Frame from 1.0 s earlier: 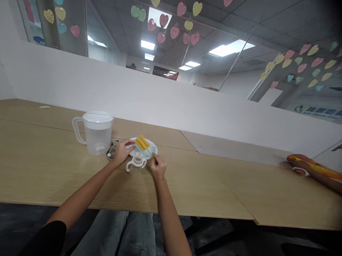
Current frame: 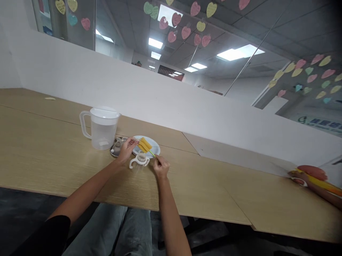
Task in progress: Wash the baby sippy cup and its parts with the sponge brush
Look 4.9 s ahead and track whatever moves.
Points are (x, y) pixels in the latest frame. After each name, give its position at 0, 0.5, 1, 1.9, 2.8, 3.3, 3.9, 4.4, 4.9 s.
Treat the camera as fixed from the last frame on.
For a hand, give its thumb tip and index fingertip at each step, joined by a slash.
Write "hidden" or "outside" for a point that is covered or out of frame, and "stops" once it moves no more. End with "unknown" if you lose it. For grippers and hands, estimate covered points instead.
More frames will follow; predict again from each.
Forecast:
yellow sponge brush with green handle: (148, 148) (151, 146) (151, 146) (154, 145) (154, 144) (155, 145) (155, 144) (148, 147) (149, 149)
clear plastic cup cap: (136, 146) (139, 144) (138, 145) (127, 140) (122, 141) stops
white screw ring: (141, 154) (141, 154) (141, 154) (141, 154) (141, 154) (141, 154) (140, 152) (138, 138) (145, 143)
left hand: (138, 141)/(137, 142) (140, 144)/(137, 143) (139, 142)/(138, 146) (128, 139)/(128, 136) (139, 145)/(141, 146) (141, 153)/(141, 153) (142, 150)/(143, 150) (135, 135)/(136, 134) (144, 145)/(141, 135)

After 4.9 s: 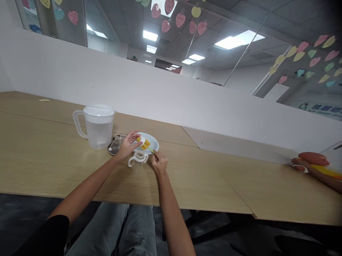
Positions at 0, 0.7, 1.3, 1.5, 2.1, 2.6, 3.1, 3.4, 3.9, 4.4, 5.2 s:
yellow sponge brush with green handle: (148, 146) (146, 145) (145, 145) (151, 142) (154, 141) (153, 142) (153, 141) (153, 141) (153, 141) (153, 142) (143, 146)
clear sippy cup with white handles: (138, 160) (138, 160) (138, 160) (138, 160) (138, 160) (138, 160) (138, 160) (138, 160) (139, 158) (139, 158) (124, 140)
white screw ring: (142, 139) (138, 139) (133, 141) (136, 141) (121, 143) (122, 145) (123, 147) (122, 147) (121, 148) (121, 148) hidden
left hand: (142, 142)/(138, 132) (142, 143)/(136, 130) (137, 145)/(133, 128) (138, 145)/(133, 128) (123, 144)/(122, 135) (124, 147)/(123, 136) (123, 149)/(123, 137) (127, 143)/(128, 137) (143, 163)/(143, 147) (143, 165)/(143, 148) (131, 142)/(128, 133)

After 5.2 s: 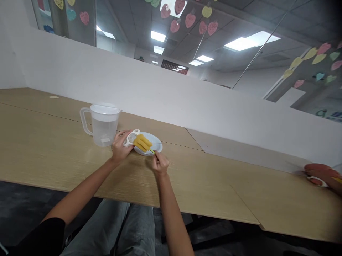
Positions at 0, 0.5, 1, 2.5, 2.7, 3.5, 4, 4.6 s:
yellow sponge brush with green handle: (146, 146) (144, 145) (142, 148) (143, 143) (149, 145) (171, 135) (169, 142) (161, 145)
clear sippy cup with white handles: (128, 139) (126, 134) (129, 137) (128, 134) (130, 133) (132, 136) (145, 160) (147, 162)
left hand: (135, 141)/(132, 132) (132, 143)/(136, 134) (134, 145)/(141, 139) (133, 140)/(140, 133) (134, 138)/(141, 132) (139, 139)/(133, 130) (149, 165)/(148, 152) (150, 168)/(150, 152)
right hand: (155, 156)/(152, 151) (153, 155)/(150, 150) (152, 154)/(149, 151) (157, 152)/(158, 155) (172, 152)/(168, 157) (180, 153)/(174, 155) (176, 155)/(171, 155) (165, 155)/(163, 157)

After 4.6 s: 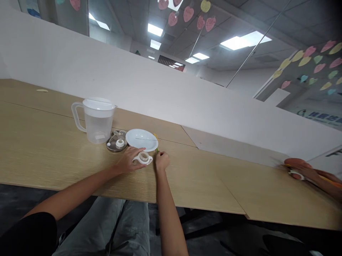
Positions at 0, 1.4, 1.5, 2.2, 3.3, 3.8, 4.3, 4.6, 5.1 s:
clear silicone spout with straw: (114, 139) (114, 139) (114, 139) (114, 139) (114, 139) (115, 138) (118, 135) (126, 133) (128, 137)
left hand: (145, 165)/(146, 149) (123, 141)/(121, 136) (123, 141)/(121, 135) (124, 142)/(118, 146) (125, 144)/(118, 144) (126, 144)/(118, 146) (119, 138)/(122, 138) (120, 134)/(123, 131) (129, 137)/(132, 135)
right hand: (161, 152)/(158, 154) (156, 140)/(155, 139) (155, 140)/(154, 139) (158, 141)/(156, 139) (158, 142)/(156, 140) (158, 142)/(156, 140) (158, 141)/(158, 140) (158, 141)/(159, 140) (157, 141)/(159, 144)

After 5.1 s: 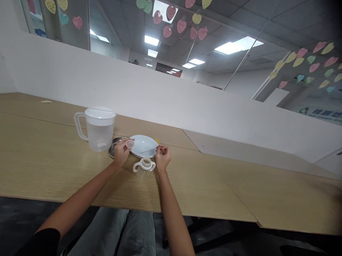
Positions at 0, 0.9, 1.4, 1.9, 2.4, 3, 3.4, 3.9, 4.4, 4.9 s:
clear silicone spout with straw: (130, 144) (137, 150) (138, 151) (137, 151) (139, 152) (138, 151) (138, 152) (139, 153) stops
thin wire straw brush: (149, 150) (149, 147) (143, 153) (142, 152) (142, 152) (142, 150) (140, 151) (140, 152) (141, 152) (143, 151)
left hand: (131, 144)/(134, 141) (136, 151)/(139, 150) (136, 151)/(139, 152) (136, 151)/(139, 153) (137, 151)/(141, 152) (138, 151)/(140, 153) (138, 152)/(140, 153) stops
right hand: (159, 146)/(162, 150) (164, 154)/(163, 149) (150, 162)/(146, 156) (149, 161)/(146, 156) (147, 156)/(144, 153) (146, 150)/(143, 151) (140, 152)/(138, 153) (140, 150)/(137, 151) (142, 150)/(141, 154) (146, 148)/(145, 153)

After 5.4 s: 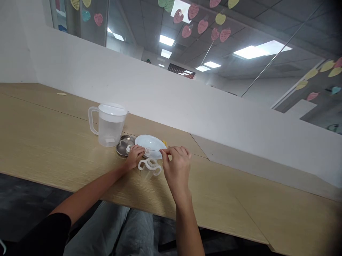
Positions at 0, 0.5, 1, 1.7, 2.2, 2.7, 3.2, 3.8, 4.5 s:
clear silicone spout with straw: (146, 151) (145, 150) (146, 149) (144, 146) (151, 145) (163, 130) (166, 139) (159, 156) (150, 163)
thin wire straw brush: (155, 151) (171, 147) (160, 149) stops
left hand: (145, 151)/(147, 154) (145, 150)/(144, 155) (146, 151)/(148, 149) (142, 146)/(144, 148) (149, 145)/(151, 146) (162, 132)/(162, 132) (167, 144)/(166, 143) (156, 157)/(159, 158) (132, 143)/(137, 141)
right hand: (164, 148)/(162, 155) (182, 140)/(181, 146) (168, 149)/(168, 151) stops

